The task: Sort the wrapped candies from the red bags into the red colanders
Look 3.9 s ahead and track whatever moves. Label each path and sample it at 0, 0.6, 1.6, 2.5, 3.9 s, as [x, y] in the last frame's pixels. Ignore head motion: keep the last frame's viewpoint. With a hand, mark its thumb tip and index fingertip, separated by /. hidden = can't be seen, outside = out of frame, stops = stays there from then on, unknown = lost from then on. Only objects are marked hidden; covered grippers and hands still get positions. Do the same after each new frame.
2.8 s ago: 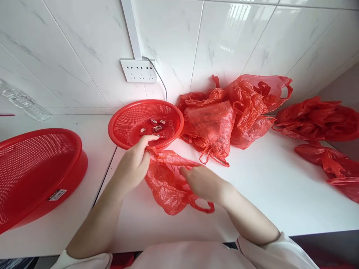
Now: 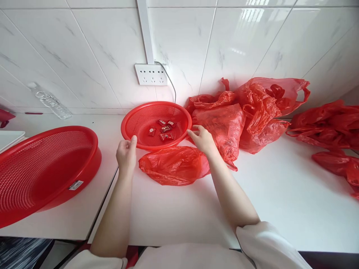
small red colander: [156, 126] [163, 126] stops
red candy with white label: [171, 123] [177, 119] hidden [185, 136] [175, 138]
dark red candy with white floral pattern: [166, 129] [171, 124] [173, 148] [172, 148] hidden
red jujube candy packet: [167, 137] [170, 136] [168, 152] [168, 151] hidden
long red candy with white label: [162, 123] [167, 114] [169, 140] [168, 140] hidden
small red candy with round white label: [152, 132] [154, 125] [162, 146] [161, 146] [164, 147]
left hand: [137, 138]/[134, 146] [145, 153]/[148, 151] [144, 153]/[144, 148] stops
right hand: [188, 132]/[192, 128] [185, 137]/[186, 124] [183, 149]/[176, 144] [187, 128]/[185, 131] [174, 139]/[168, 138]

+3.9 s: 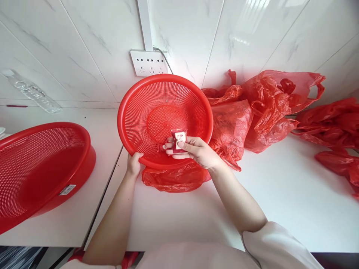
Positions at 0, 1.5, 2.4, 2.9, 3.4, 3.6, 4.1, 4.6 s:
red candy with white label: [179, 140] [188, 177] [188, 177] [188, 177] hidden hidden hidden hidden
dark red candy with white floral pattern: hidden [178, 151] [180, 149] [179, 151] [186, 176] stops
red jujube candy packet: hidden [171, 154] hidden hidden [174, 154] [173, 154] [173, 156] [183, 138]
right hand: [179, 141]/[171, 139] [179, 153]/[175, 149] [187, 147]/[177, 141] [188, 144]/[177, 142] [183, 157]/[183, 160] [173, 157]/[171, 151] [176, 164]/[171, 159] [184, 138]/[178, 138]

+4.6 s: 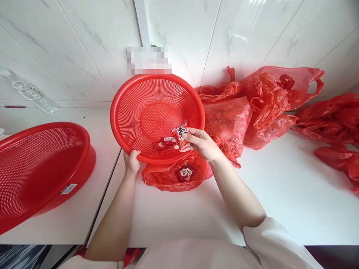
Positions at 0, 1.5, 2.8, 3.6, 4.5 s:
red jujube candy packet: [182, 135] [183, 127] [182, 131] [177, 136] [197, 167]
right hand: [183, 135]/[177, 136] [198, 119]/[181, 122] [188, 131]/[179, 127] [181, 136]/[175, 132] [195, 157]/[191, 156]

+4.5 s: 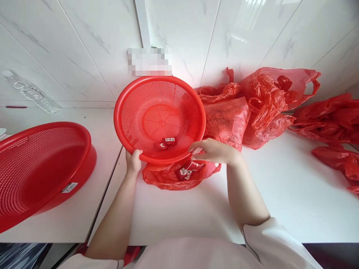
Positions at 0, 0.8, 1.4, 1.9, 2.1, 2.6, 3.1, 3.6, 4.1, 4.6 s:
red plastic bag: [176, 174] [176, 174] [176, 174] [176, 174] [176, 174] [176, 174] [176, 174] [176, 174] [176, 174] [181, 168]
small red colander: [160, 120] [168, 118] [167, 119] [165, 118] [164, 119] [162, 120] [155, 122] [157, 123] stops
long red candy with white label: [169, 140] [173, 149] [180, 128] [182, 132] [182, 132] [181, 135] [206, 138] [220, 147] [189, 155] [182, 150]
left hand: [141, 149]/[139, 139] [146, 153]/[145, 151] [145, 152]/[144, 146] [144, 151]/[143, 144] [144, 151]/[143, 143] [143, 149]/[142, 141] [140, 143]/[139, 140] [139, 143]/[140, 139] [140, 136]/[138, 135] [151, 151]/[153, 144]
right hand: [194, 156]/[191, 155] [176, 150]/[174, 149] [186, 133]/[182, 129] [195, 128]/[187, 129] [196, 127]/[190, 131] [197, 130]/[188, 133] [204, 127]/[201, 133] [207, 132]/[210, 144] [209, 137]/[204, 139] [188, 149]/[183, 150]

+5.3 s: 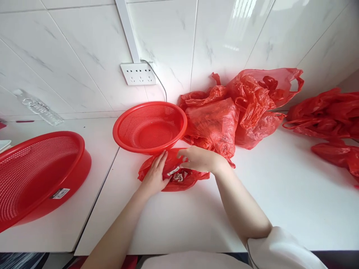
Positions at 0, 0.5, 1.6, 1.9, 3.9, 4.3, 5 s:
red plastic bag: [174, 171] [171, 174] [163, 183] stops
red jujube candy packet: hidden hidden [176, 170] [178, 173] hidden [180, 164] [174, 179]
long red candy with white label: [173, 171] [166, 168] stops
left hand: [169, 174]/[168, 152] [167, 173]/[168, 155] [174, 171]/[179, 170] [173, 169]/[182, 171] unknown
right hand: [184, 163]/[181, 163] [190, 168]/[185, 154] [180, 165]/[174, 171] [183, 164]/[179, 172] unknown

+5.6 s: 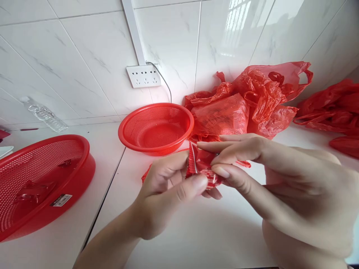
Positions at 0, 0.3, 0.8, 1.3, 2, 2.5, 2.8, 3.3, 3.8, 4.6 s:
small red colander: [156, 129] [156, 129] [156, 129] [156, 129] [156, 129] [157, 129] [155, 124] [162, 123] [156, 124] [154, 125]
red jujube candy packet: [204, 166] [204, 162] [206, 167] [206, 167] [193, 171] [189, 172] stops
small red candy with round white label: hidden hidden hidden hidden hidden hidden [170, 142] [171, 139] [173, 156] [178, 146]
left hand: [207, 178]/[225, 183] [198, 167]/[221, 171] [200, 173]/[229, 176] [197, 175]/[229, 185] [175, 142]/[177, 153] [131, 137]/[130, 138] [137, 152]/[139, 148] [142, 159]/[142, 156] [137, 157]/[138, 152] [137, 156]/[138, 149]
right hand: [216, 176]/[214, 173] [219, 171]/[217, 169] [227, 168]/[231, 172] [227, 165]/[227, 167] unknown

